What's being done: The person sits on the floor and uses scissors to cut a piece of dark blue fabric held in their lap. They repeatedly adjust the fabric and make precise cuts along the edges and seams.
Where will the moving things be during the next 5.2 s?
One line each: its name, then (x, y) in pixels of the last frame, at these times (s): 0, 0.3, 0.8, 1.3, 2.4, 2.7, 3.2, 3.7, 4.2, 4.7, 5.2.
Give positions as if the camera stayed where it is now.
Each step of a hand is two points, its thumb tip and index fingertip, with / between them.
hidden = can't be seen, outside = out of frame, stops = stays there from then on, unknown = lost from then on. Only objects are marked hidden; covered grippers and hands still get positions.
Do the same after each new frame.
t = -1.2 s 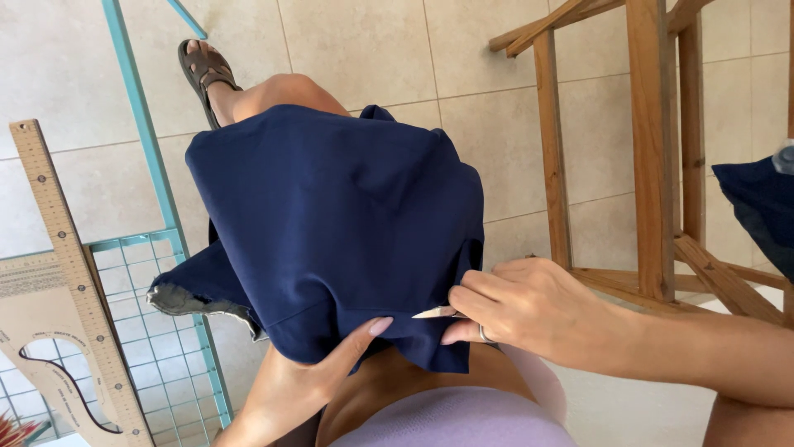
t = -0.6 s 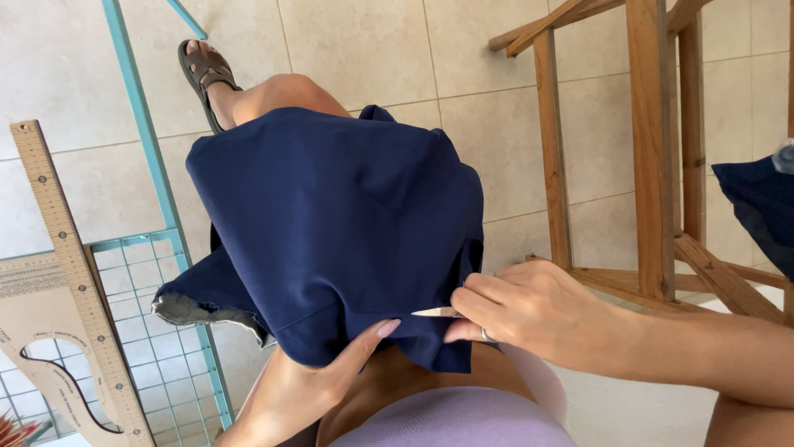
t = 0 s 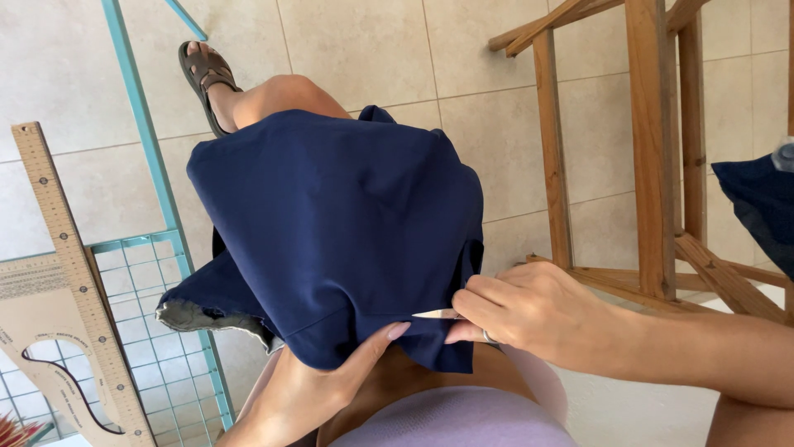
dark blue fabric garment: (342, 235) (343, 236) (343, 238) (346, 241) (346, 244) (345, 245) (347, 244) (344, 247) (347, 250) stops
small silver scissors: (449, 314) (448, 316) (450, 317) (450, 316) (449, 317) (446, 320) (444, 322) (431, 321) (467, 320) (451, 316) (446, 315)
left hand: (399, 332)/(370, 289) (399, 333)/(375, 305) (397, 348)/(408, 324) (398, 340)/(366, 280) (407, 346)/(393, 312) (403, 350)/(415, 318) (407, 346)/(420, 319) (370, 347)/(314, 279) (333, 330)/(308, 272) (381, 338)/(350, 284) (395, 341)/(376, 300)
right hand: (442, 333)/(490, 318) (439, 342)/(486, 317) (443, 337)/(491, 318) (443, 336)/(480, 310) (443, 327)/(487, 310) (439, 332)/(482, 311) (437, 337)/(484, 315) (427, 334)/(476, 319) (485, 338)/(462, 299) (467, 336)/(467, 308) (454, 335)/(472, 310)

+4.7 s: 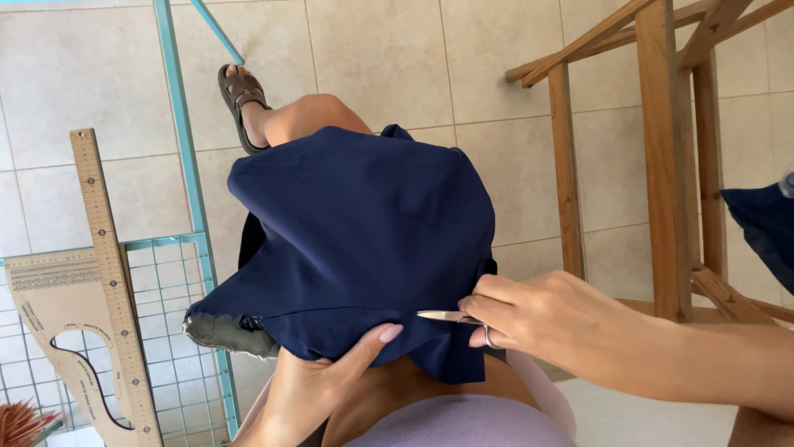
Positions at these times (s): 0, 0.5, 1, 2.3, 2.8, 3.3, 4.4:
left hand: (392, 330)/(366, 277) (405, 333)/(390, 293) (411, 337)/(385, 298) (416, 340)/(399, 308) (421, 344)/(400, 301) (428, 348)/(408, 313) (432, 351)/(406, 314)
right hand: (473, 337)/(475, 310) (461, 334)/(479, 311) (461, 315)/(488, 314) (470, 323)/(491, 321) (466, 323)/(492, 318) (465, 321)/(486, 312) (470, 316)/(490, 308)

